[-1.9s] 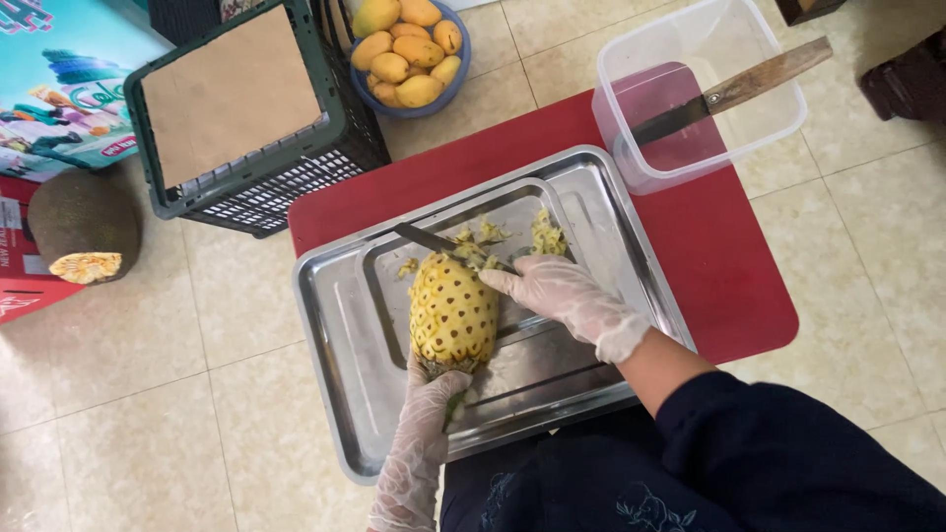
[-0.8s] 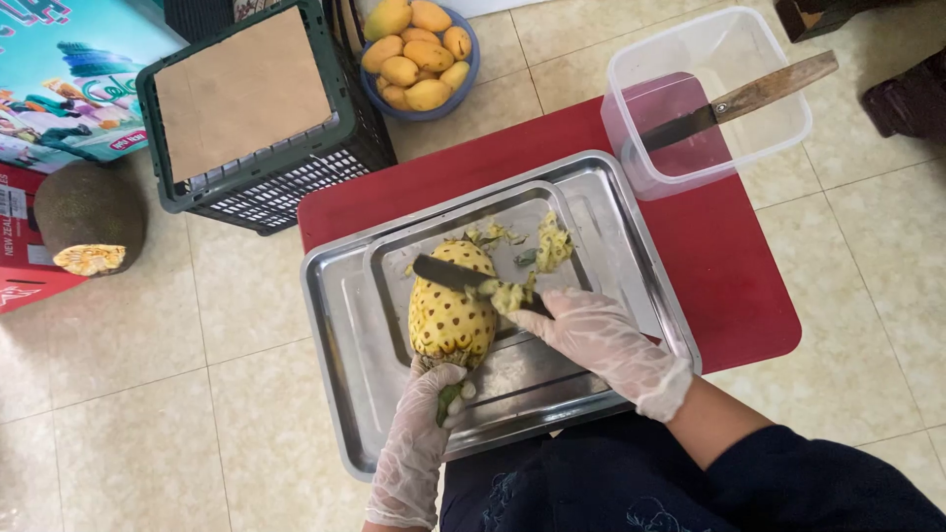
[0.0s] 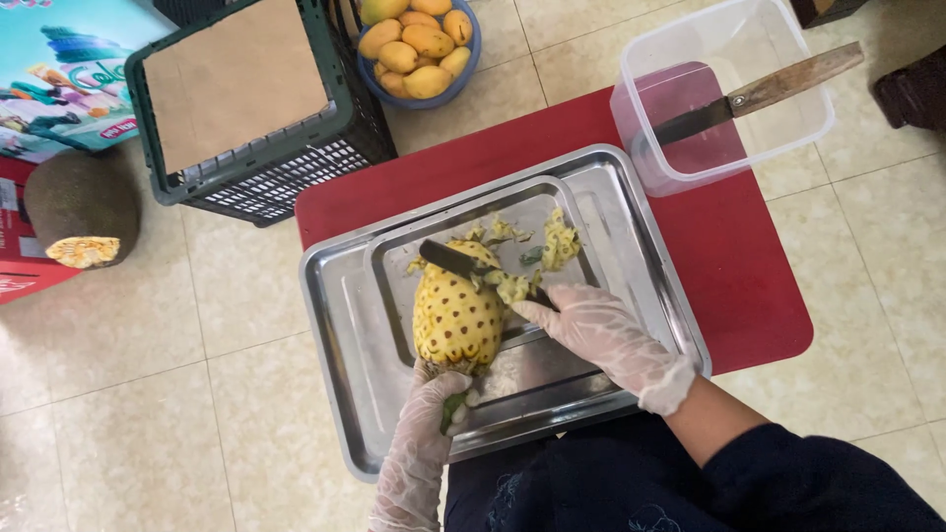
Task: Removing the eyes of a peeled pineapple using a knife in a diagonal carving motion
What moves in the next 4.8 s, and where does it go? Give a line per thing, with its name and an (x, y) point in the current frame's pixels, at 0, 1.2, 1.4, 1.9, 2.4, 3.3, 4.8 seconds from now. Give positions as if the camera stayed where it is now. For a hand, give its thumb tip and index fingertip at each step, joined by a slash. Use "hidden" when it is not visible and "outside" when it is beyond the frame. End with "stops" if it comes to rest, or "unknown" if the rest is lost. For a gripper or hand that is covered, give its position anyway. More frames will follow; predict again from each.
peeled yellow pineapple: (457, 307) (458, 298) (462, 294) (461, 289) (462, 294) (451, 302) (445, 304)
dark-bladed carving knife: (514, 288) (523, 292) (529, 333) (517, 327) (500, 275) (524, 285) (526, 258)
left hand: (465, 384)/(445, 358) (471, 358)/(451, 338) (477, 352)/(453, 335) (485, 342)/(459, 335) (490, 344)/(462, 333) (454, 374)/(441, 345) (458, 371)/(438, 350)
right hand: (512, 304)/(542, 307) (538, 318)/(560, 338) (538, 353)/(572, 351) (513, 355)/(554, 340) (497, 302)/(526, 309) (530, 307)/(578, 325) (539, 284)/(540, 259)

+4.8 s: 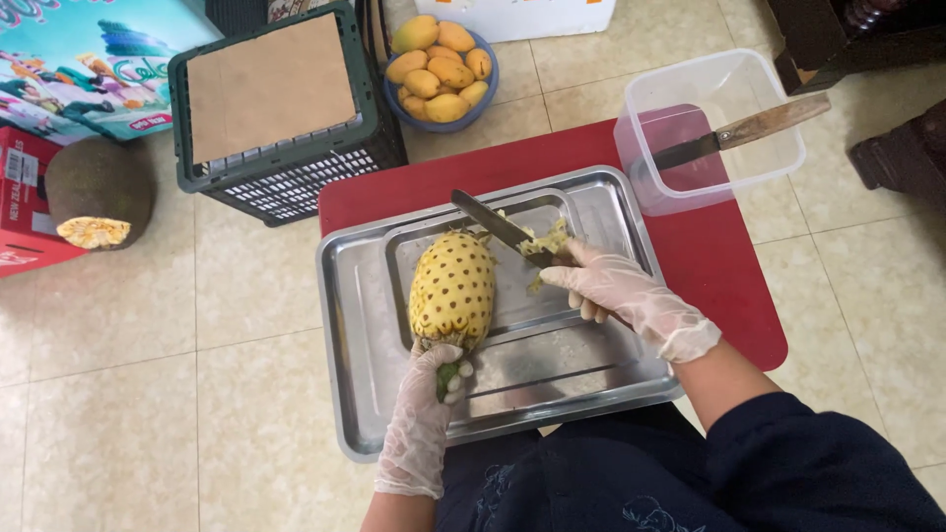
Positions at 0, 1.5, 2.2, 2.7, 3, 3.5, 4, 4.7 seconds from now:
peeled yellow pineapple: (452, 293) (467, 288) (471, 271) (475, 271) (475, 270) (477, 283) stops
dark-bladed carving knife: (534, 250) (555, 250) (535, 326) (499, 283) (489, 268) (517, 255) (542, 323) (537, 312)
left hand: (459, 355)/(441, 337) (484, 350)/(423, 307) (477, 338)/(416, 294) (501, 341)/(422, 285) (484, 333)/(429, 291) (491, 342)/(424, 291) (484, 339)/(423, 294) (478, 343)/(424, 294)
right hand: (544, 271)/(546, 255) (559, 280)/(576, 291) (544, 355)/(570, 335) (498, 299)/(527, 301) (493, 287)/(521, 291) (513, 264)/(536, 275) (548, 337)/(574, 343) (541, 334)/(567, 335)

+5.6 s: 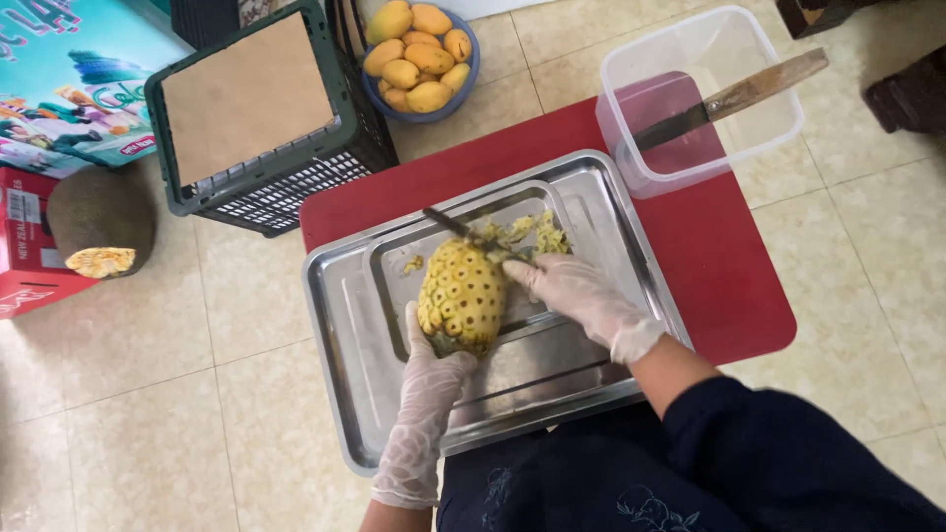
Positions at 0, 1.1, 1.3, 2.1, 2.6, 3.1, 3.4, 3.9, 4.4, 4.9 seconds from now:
dark-bladed carving knife: (500, 250) (511, 270) (509, 245) (488, 243) (507, 243) (518, 277) (494, 249) (522, 267) (529, 300) (500, 245)
left hand: (464, 357)/(407, 308) (459, 362)/(405, 302) (453, 363)/(415, 306) (447, 370)/(411, 315) (449, 381)/(401, 311) (450, 375)/(404, 305) (479, 373)/(411, 314) (465, 376)/(412, 307) (451, 373)/(423, 326) (460, 377)/(424, 317)
right hand: (499, 266)/(527, 297) (507, 282)/(512, 277) (515, 254)/(508, 291) (483, 245)/(504, 279) (498, 238)/(508, 283) (522, 292)/(551, 312) (498, 253)/(524, 294) (520, 276)/(545, 294) (539, 322)/(559, 327) (506, 255)/(522, 288)

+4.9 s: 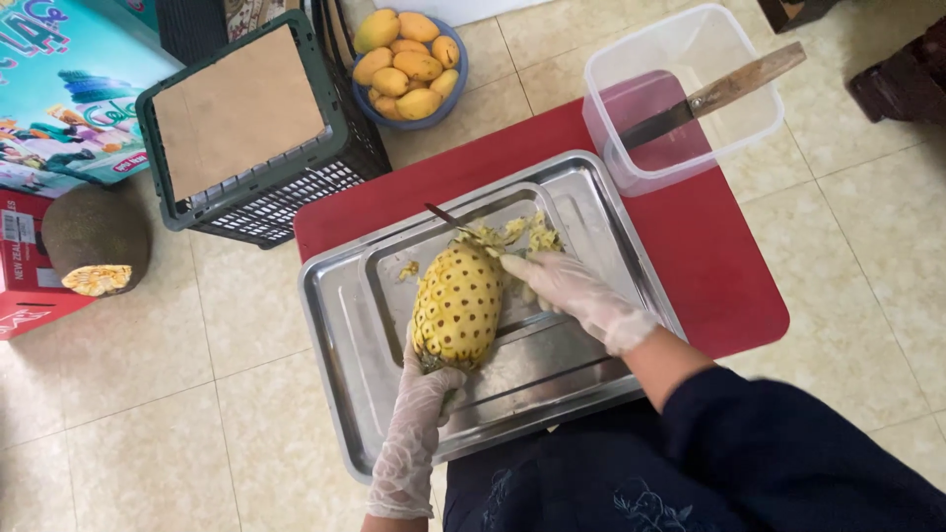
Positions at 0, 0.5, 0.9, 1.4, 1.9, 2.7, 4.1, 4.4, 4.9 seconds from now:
peeled yellow pineapple: (457, 306) (457, 305) (457, 295) (464, 279) (463, 285) (460, 295) (470, 281) (480, 284) (476, 277)
dark-bladed carving knife: (495, 250) (516, 290) (518, 252) (530, 325) (482, 280) (513, 264) (538, 329) (522, 290) (548, 326)
left hand: (459, 383)/(423, 324) (465, 378)/(418, 323) (458, 361)/(401, 310) (477, 342)/(409, 284) (468, 347)/(406, 292) (459, 356)/(405, 298) (490, 336)/(409, 280) (495, 341)/(430, 268) (479, 334)/(416, 275)
right hand: (501, 260)/(519, 293) (513, 315)/(516, 283) (526, 268)/(544, 305) (533, 351)/(562, 339) (474, 300)/(507, 289) (522, 270)/(539, 314) (552, 359)/(587, 348) (501, 312)/(548, 328) (559, 352)/(589, 344)

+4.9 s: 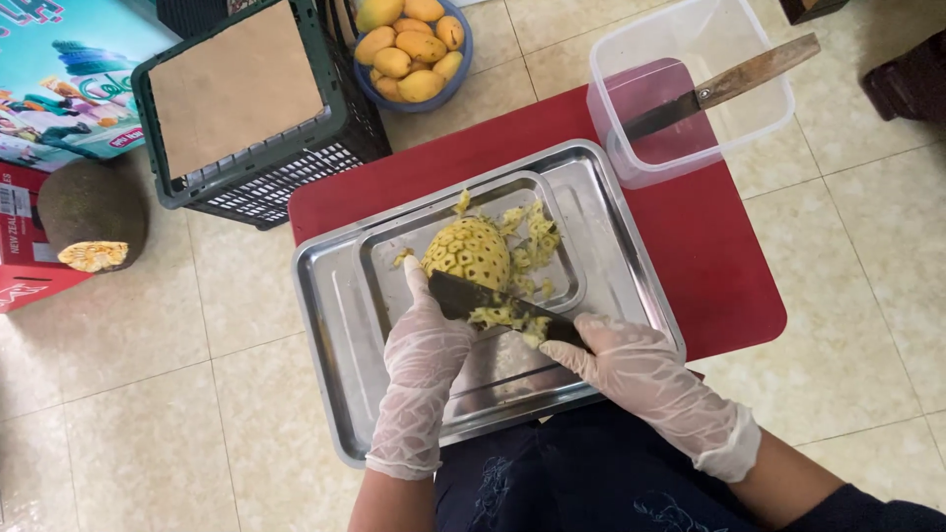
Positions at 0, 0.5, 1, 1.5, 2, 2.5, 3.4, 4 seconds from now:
peeled yellow pineapple: (467, 267) (470, 268) (466, 276) (464, 276) (460, 280) (460, 287) stops
dark-bladed carving knife: (538, 319) (500, 280) (513, 245) (506, 281) (527, 298) (516, 261) (533, 295) (531, 283)
left hand: (467, 325)/(406, 263) (467, 327)/(405, 260) (456, 337)/(405, 268) (462, 338)/(409, 266) (456, 342)/(405, 269) (448, 349)/(402, 271) (453, 350)/(402, 273) (447, 366)/(401, 280)
right hand: (547, 346)/(579, 339) (493, 305)/(528, 294) (513, 256)/(536, 304) (508, 303)/(544, 310) (527, 313)/(546, 332) (516, 272)/(524, 302) (535, 309)/(554, 326) (536, 300)/(574, 326)

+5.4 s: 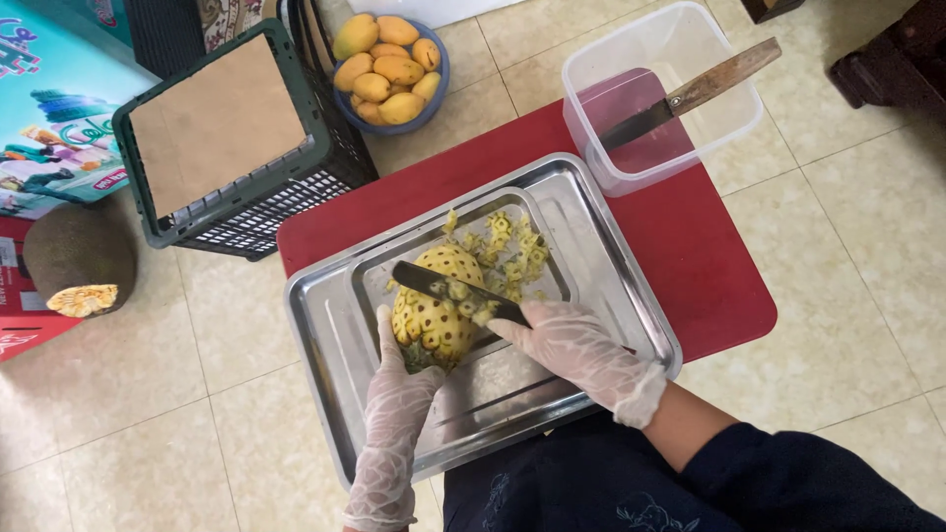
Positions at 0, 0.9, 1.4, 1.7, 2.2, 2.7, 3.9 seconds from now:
dark-bladed carving knife: (492, 304) (489, 257) (493, 278) (488, 298) (473, 263) (503, 331) (484, 286)
right hand: (488, 325)/(514, 323) (489, 252)/(499, 302) (486, 285)/(511, 293) (498, 323)/(528, 348) (477, 273)/(491, 305) (512, 359)/(547, 350) (487, 302)/(513, 330)

